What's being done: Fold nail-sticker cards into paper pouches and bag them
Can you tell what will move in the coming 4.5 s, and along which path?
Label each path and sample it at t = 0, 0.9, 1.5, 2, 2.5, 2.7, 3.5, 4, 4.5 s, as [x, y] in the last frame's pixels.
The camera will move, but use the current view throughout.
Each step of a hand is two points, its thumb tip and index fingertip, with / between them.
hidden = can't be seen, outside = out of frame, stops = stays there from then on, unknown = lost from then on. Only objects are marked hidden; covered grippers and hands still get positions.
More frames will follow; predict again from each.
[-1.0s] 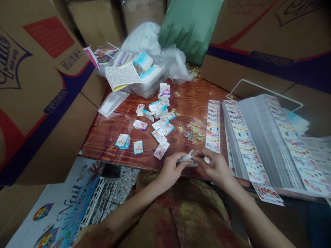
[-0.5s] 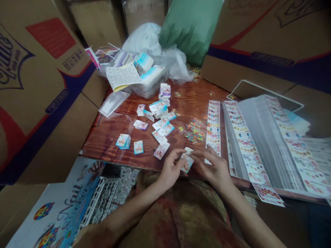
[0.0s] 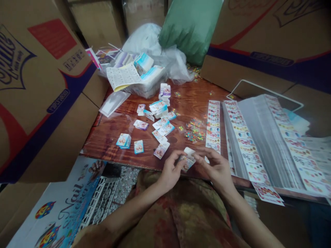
small blue and white sticker box: [188, 161] [188, 167] [180, 165] [136, 143] [135, 143] [136, 143] stops
small blue and white sticker box: [159, 136] [159, 136] [159, 136] [159, 136] [157, 134] [163, 128] [153, 130] [166, 139] [180, 133]
small purple and white sticker box: [161, 149] [161, 149] [161, 149] [161, 149] [161, 149] [169, 149] [175, 143] stops
long nail-sticker strip: [245, 141] [245, 141] [245, 141] [245, 141] [245, 141] [245, 141] [245, 141] [242, 126] [245, 118]
left hand: [185, 160]/[186, 156] [187, 160]/[184, 155] [185, 161]/[184, 153] [141, 145]/[135, 136] [140, 143]/[132, 137] [141, 143]/[135, 138] [159, 131]/[154, 128] [177, 142]/[173, 137] [196, 137]/[192, 134]
right hand: [195, 157]/[196, 149] [192, 159]/[191, 156] [186, 161]/[182, 156] [175, 143]/[175, 143] [159, 138]/[163, 135] [162, 135]/[166, 136] [215, 127]/[221, 122] [234, 127]/[246, 123] [230, 118]/[250, 108]

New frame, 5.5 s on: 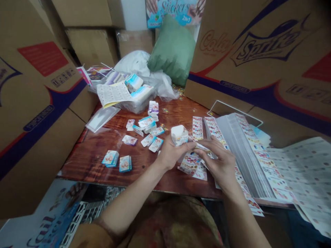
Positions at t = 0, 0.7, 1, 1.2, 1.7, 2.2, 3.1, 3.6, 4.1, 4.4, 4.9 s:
small blue and white sticker box: [179, 136] [173, 147] [171, 155] [170, 154] [166, 157] [174, 175] [162, 169] [165, 168] [166, 174] [166, 171] [172, 175]
long nail-sticker strip: [195, 153] [183, 165] [183, 171] [185, 168] [180, 168] hidden hidden hidden hidden hidden hidden
left hand: [198, 144]/[191, 140] [190, 156]/[181, 148] [187, 164]/[179, 153] [184, 163]/[176, 152] [181, 164]/[174, 158] [180, 182]/[173, 181] [163, 165]/[165, 168] [170, 169]/[173, 167] [170, 170]/[172, 163] [172, 172]/[174, 163] [172, 175]/[172, 170]
right hand: [196, 150]/[195, 145] [187, 162]/[183, 155] [190, 160]/[186, 155] [183, 168]/[179, 160] [179, 172]/[176, 164] [183, 175]/[178, 177] [169, 143]/[167, 141] [172, 166]/[167, 167] [174, 169]/[170, 155] [175, 174]/[173, 157] [179, 169]/[181, 155]

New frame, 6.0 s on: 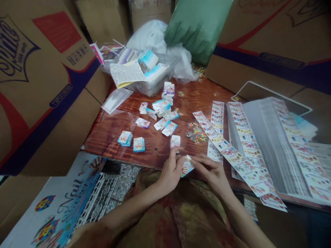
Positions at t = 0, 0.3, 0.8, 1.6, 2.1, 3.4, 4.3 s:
small blue and white sticker box: [187, 166] [188, 165] [177, 160] [140, 142] [138, 142] stops
small blue and white sticker box: [170, 128] [170, 128] [170, 128] [170, 126] [190, 146] [189, 147] [200, 152]
long nail-sticker strip: [229, 152] [229, 152] [229, 152] [229, 152] [229, 152] [209, 154] [212, 168]
left hand: [182, 157]/[182, 151] [183, 158]/[186, 151] [171, 153]/[178, 151] [140, 140]/[133, 133] [151, 146]/[140, 135] [209, 157]/[200, 151] [224, 164]/[209, 158]
right hand: [191, 162]/[187, 158] [192, 162]/[189, 160] [180, 161]/[177, 157] [169, 131]/[168, 128] [194, 143]/[192, 144] [209, 156]/[212, 138] [218, 162]/[212, 157]

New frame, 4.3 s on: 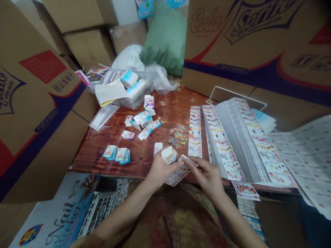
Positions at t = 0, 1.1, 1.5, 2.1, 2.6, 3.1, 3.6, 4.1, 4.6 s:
small blue and white sticker box: [169, 156] [173, 162] [170, 162] [175, 165] [165, 163] [162, 157] [159, 160] [163, 163] [163, 166]
long nail-sticker strip: [182, 169] [187, 169] [188, 161] hidden hidden hidden hidden hidden hidden
left hand: [188, 163]/[178, 160] [190, 167]/[180, 165] [184, 164]/[174, 161] [183, 166]/[180, 169] [166, 156]/[168, 159] [164, 155]/[169, 154] [164, 160]/[163, 152] [164, 159]/[164, 158] [159, 158]/[161, 156]
right hand: [187, 162]/[184, 158] [191, 165]/[186, 159] [189, 162]/[186, 160] [181, 161]/[177, 161] [171, 140]/[168, 140] [167, 154]/[165, 151] [167, 160]/[163, 156] [166, 158]/[165, 158] [166, 159]/[166, 157]

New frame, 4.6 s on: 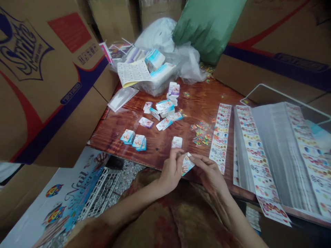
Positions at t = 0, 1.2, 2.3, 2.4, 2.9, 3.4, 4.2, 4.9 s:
small blue and white sticker box: [187, 165] [154, 145] [155, 148] stops
small blue and white sticker box: [164, 124] [166, 123] [180, 153] [180, 151] [200, 131] [203, 142] [188, 150] [182, 148]
long nail-sticker strip: [254, 149] [254, 149] [255, 133] [253, 136] [221, 142] [222, 149] [200, 162] [198, 161]
left hand: [182, 155]/[183, 153] [159, 144]/[157, 138] [189, 156]/[188, 153] [191, 156]/[190, 154] [223, 139]/[213, 132] [219, 149]/[213, 144] [203, 160]/[194, 151] [200, 158]/[190, 150]
right hand: [191, 158]/[189, 156] [168, 122]/[171, 120] [249, 134]/[262, 127] [251, 132]/[259, 126] [226, 141]/[232, 132] [222, 143]/[219, 138] [211, 154]/[206, 148] [197, 163]/[194, 153]

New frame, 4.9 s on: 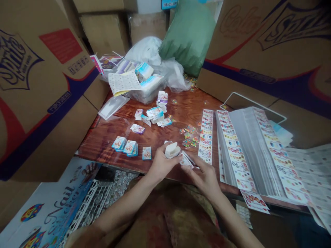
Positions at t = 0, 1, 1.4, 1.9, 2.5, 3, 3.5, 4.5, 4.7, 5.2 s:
small blue and white sticker box: [172, 150] [177, 163] [174, 161] [176, 161] [173, 164] [178, 166] [178, 167] [168, 166] [168, 167] [172, 168]
small clear packet of colorful candy: hidden [186, 142] [191, 143] [187, 151] hidden hidden hidden hidden hidden hidden
left hand: [187, 157]/[178, 151] [178, 157]/[178, 162] [175, 155]/[176, 159] [176, 158]/[178, 159] [177, 160]/[176, 153] [173, 158]/[174, 157] [172, 158]/[173, 155] [163, 159]/[169, 155] [163, 160]/[170, 156] [167, 161]/[175, 158]
right hand: [185, 163]/[183, 154] [184, 147]/[184, 144] [194, 144]/[192, 139] [191, 152]/[190, 147] [181, 162]/[175, 155] [182, 161]/[177, 160] [180, 160]/[179, 158] [172, 163]/[170, 161] [173, 164]/[171, 162] [177, 166]/[175, 165]

